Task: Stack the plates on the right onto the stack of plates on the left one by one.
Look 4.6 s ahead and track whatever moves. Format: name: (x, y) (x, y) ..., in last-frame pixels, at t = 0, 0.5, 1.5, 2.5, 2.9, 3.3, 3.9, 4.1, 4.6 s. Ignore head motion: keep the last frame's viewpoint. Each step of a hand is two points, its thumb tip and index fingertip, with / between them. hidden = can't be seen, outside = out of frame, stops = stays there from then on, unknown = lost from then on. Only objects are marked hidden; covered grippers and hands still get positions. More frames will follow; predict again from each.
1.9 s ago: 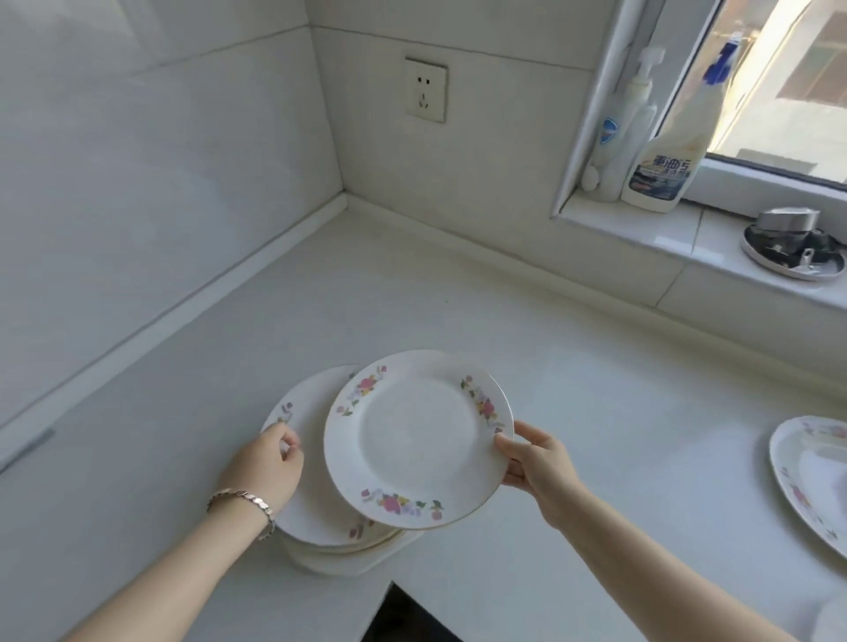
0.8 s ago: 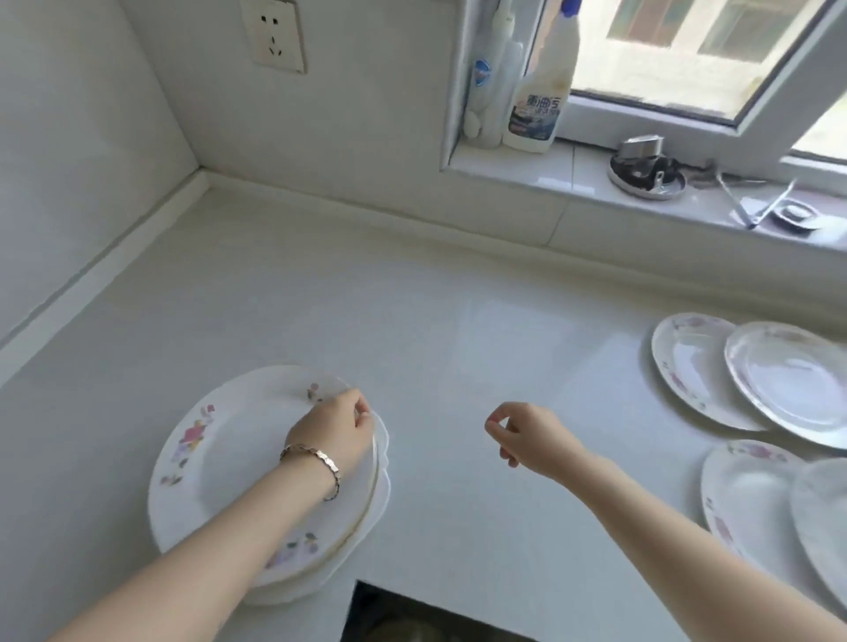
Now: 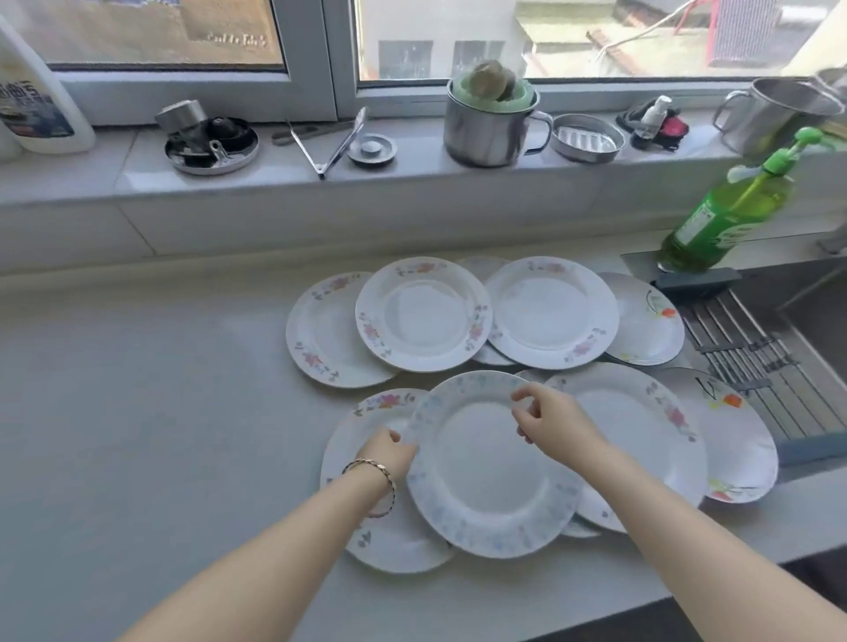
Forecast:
white plate with blue patterned rim: (495, 463) (476, 462) outside outside outside stops
white plate with pink flowers: (386, 490) (386, 490) (386, 490) (386, 490) (386, 490) (386, 490) (409, 477) (403, 474) (187, 462)
left hand: (421, 446)/(409, 449) (399, 435)/(407, 458) outside outside outside (37, 538)/(36, 553) (326, 459)/(331, 480) (317, 447)/(334, 464) (33, 485)/(60, 511)
right hand: (516, 406)/(506, 403) (547, 388)/(532, 383) outside outside outside (186, 497)/(188, 497) (504, 439)/(496, 441) (505, 433)/(495, 434) (386, 423)/(382, 428)

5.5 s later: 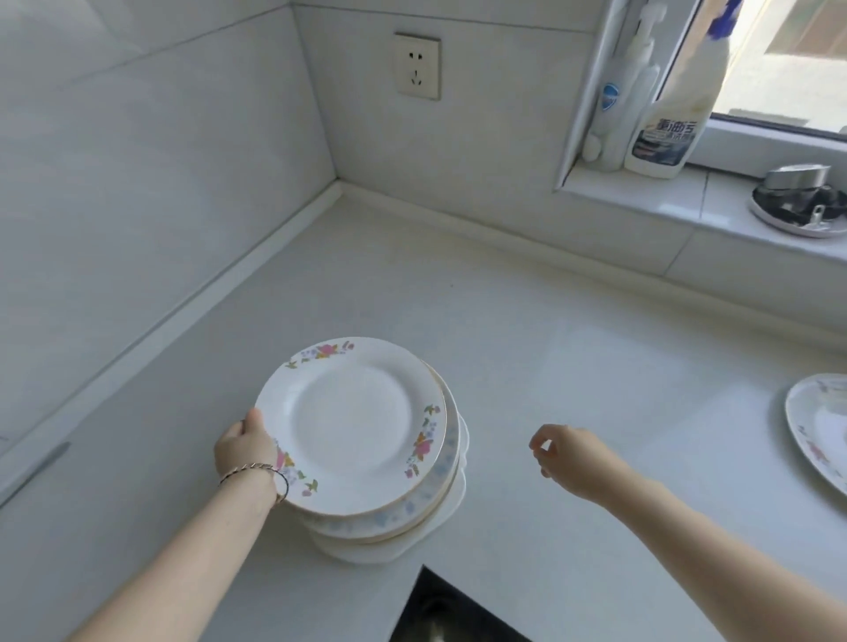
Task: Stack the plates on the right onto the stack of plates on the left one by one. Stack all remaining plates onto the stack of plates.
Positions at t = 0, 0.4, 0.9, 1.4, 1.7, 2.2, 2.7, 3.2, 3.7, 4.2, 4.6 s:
white plate with pink flowers: (351, 424) (365, 440) (369, 443) (342, 433) (342, 433) (342, 433) (342, 433) (342, 433) (342, 433) hidden hidden
white plate with pink flowers: outside outside outside outside outside outside outside (713, 415) (381, 415) (367, 436) (369, 438)
left hand: (250, 415)/(262, 442) (298, 413)/(266, 438) (299, 431)/(275, 437) (553, 407)/(549, 415) (798, 465)/(786, 476) outside outside (624, 412)/(645, 420) (294, 435)/(294, 437) (300, 430)/(269, 467) (296, 428)/(263, 457)
right hand: (541, 446)/(527, 449) (532, 435)/(521, 441) (524, 448)/(516, 449) (667, 493)/(651, 494) outside outside outside outside/(842, 530) (580, 460)/(566, 459) (547, 460)/(536, 463) (535, 468)/(528, 468)

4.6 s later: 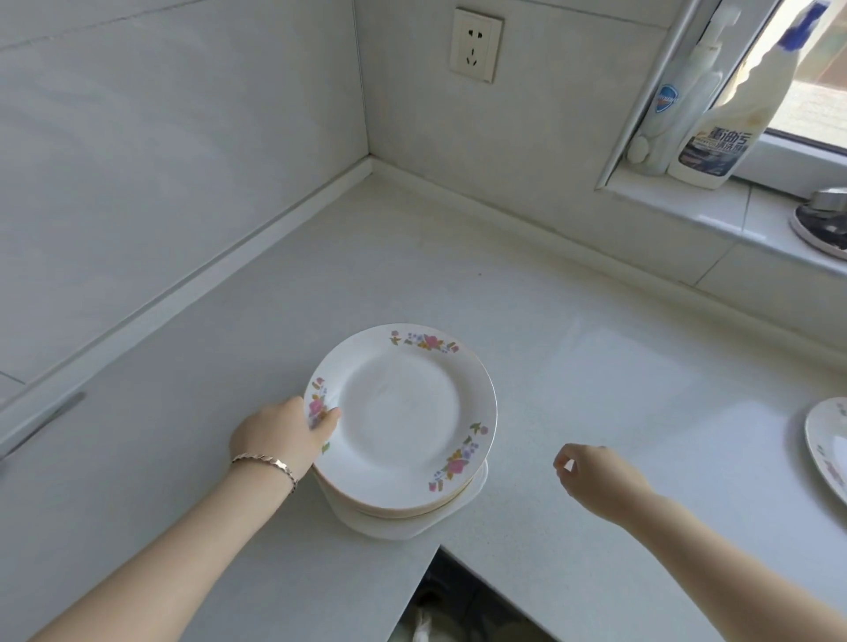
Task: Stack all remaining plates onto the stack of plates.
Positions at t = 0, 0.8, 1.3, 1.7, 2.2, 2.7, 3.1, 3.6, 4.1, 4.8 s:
white plate with pink flowers: (400, 416) (382, 406) (382, 406) (382, 406) (382, 406) (382, 406) (382, 406) hidden hidden hidden
white plate with pink flowers: (828, 447) (828, 447) (828, 447) outside outside (540, 367) (424, 400) (396, 410) (389, 410) (389, 410)
left hand: (332, 398)/(298, 423) (467, 384)/(458, 364) (709, 450)/(697, 447) (707, 467)/(694, 472) (628, 436)/(633, 444) (362, 413)/(369, 410) (268, 421)/(283, 421) (280, 384)/(291, 378) (541, 400)/(543, 401) outside
right hand: (563, 461)/(553, 461) (620, 485)/(608, 490) outside outside outside (599, 417)/(603, 391) (489, 421)/(484, 399) (467, 422)/(483, 404) (647, 487)/(636, 473) outside

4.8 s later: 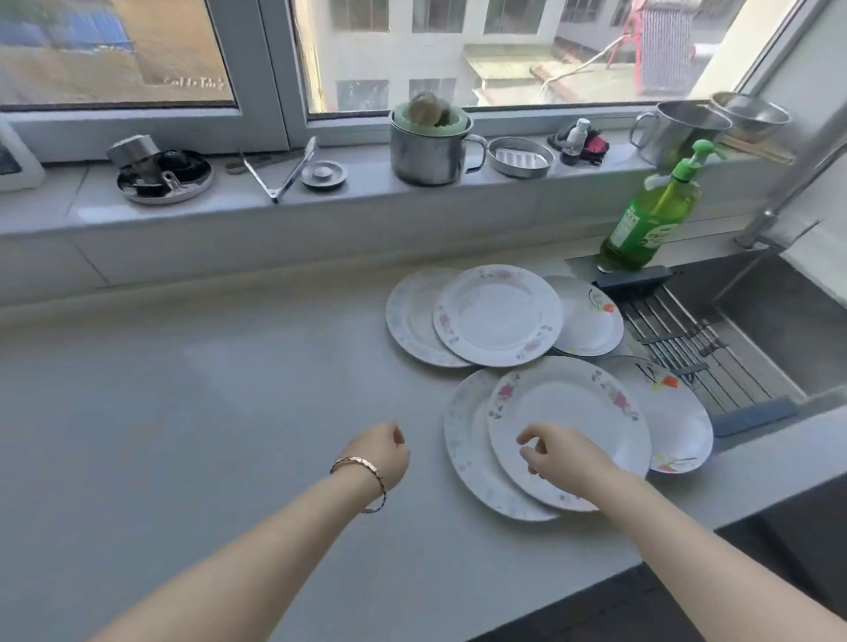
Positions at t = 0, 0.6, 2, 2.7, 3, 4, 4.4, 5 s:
white plate with pink flowers: (569, 426) (547, 445) outside outside outside outside stops
left hand: (395, 447)/(405, 447) (518, 446)/(507, 447) outside outside outside (87, 536)/(100, 546) (302, 450)/(308, 459) (289, 447)/(303, 452)
right hand: (523, 443)/(514, 438) (632, 411)/(620, 405) (75, 494)/(85, 495) outside outside (279, 471)/(282, 475) (490, 406)/(487, 413) (524, 341)/(523, 337)

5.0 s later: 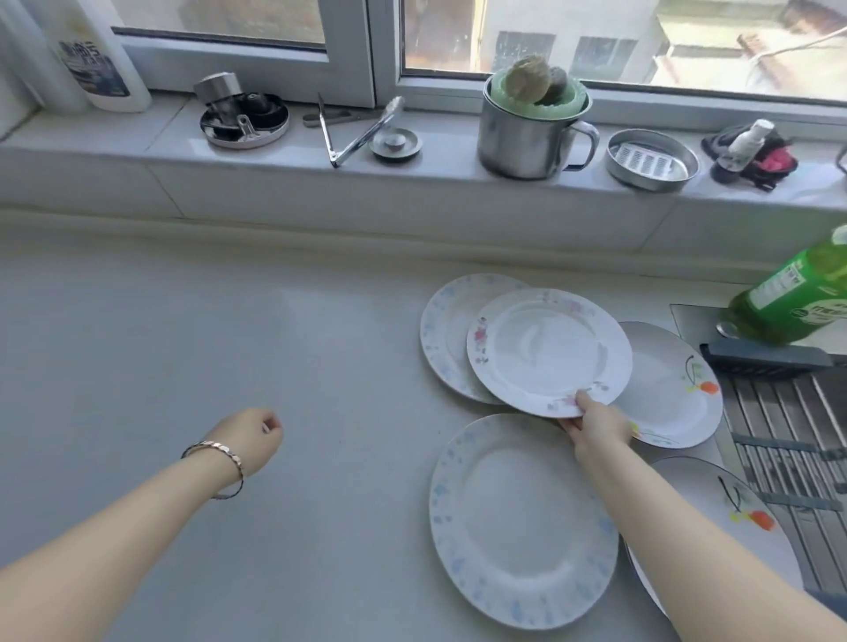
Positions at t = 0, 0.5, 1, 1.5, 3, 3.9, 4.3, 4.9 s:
white plate with pink flowers: (549, 352) (304, 336) outside outside outside hidden hidden hidden
white plate with blue patterned rim: (523, 519) (523, 519) (523, 519) (523, 519) (523, 519) (512, 516) (316, 455) outside
left hand: (266, 430)/(276, 442) (57, 446)/(65, 455) outside outside (51, 443)/(57, 452) (432, 495)/(442, 500) (223, 435)/(235, 443) outside
right hand: (568, 397)/(572, 390) (371, 359)/(364, 356) outside outside (234, 460)/(248, 461) (611, 496)/(593, 481) (489, 416)/(488, 413) (4, 422)/(23, 415)

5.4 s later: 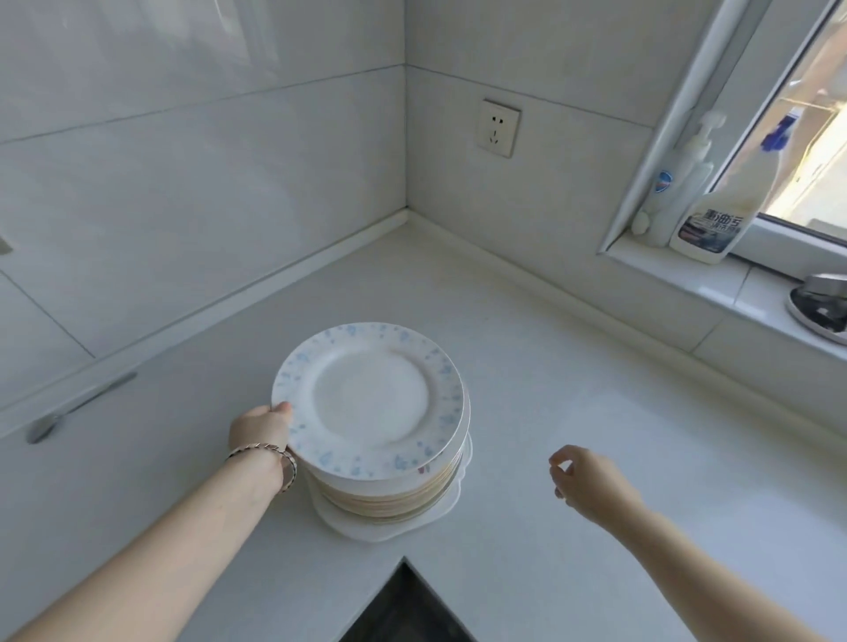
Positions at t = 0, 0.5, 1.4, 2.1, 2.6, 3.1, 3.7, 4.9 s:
white plate with blue patterned rim: (368, 400) (372, 402) (385, 405) (385, 405) (385, 405) (385, 405) (385, 405) hidden
white plate with blue patterned rim: outside outside outside outside outside outside (607, 423) (385, 406)
left hand: (290, 409)/(295, 408) (295, 414)/(293, 443) (364, 393)/(337, 359) (805, 590)/(804, 608) outside (797, 610)/(813, 634) (430, 421)/(442, 427) (318, 378)/(327, 378)
right hand: (555, 466)/(546, 467) (543, 463)/(534, 464) (555, 483)/(548, 483) outside outside outside (699, 481)/(689, 455) (461, 416)/(466, 414)

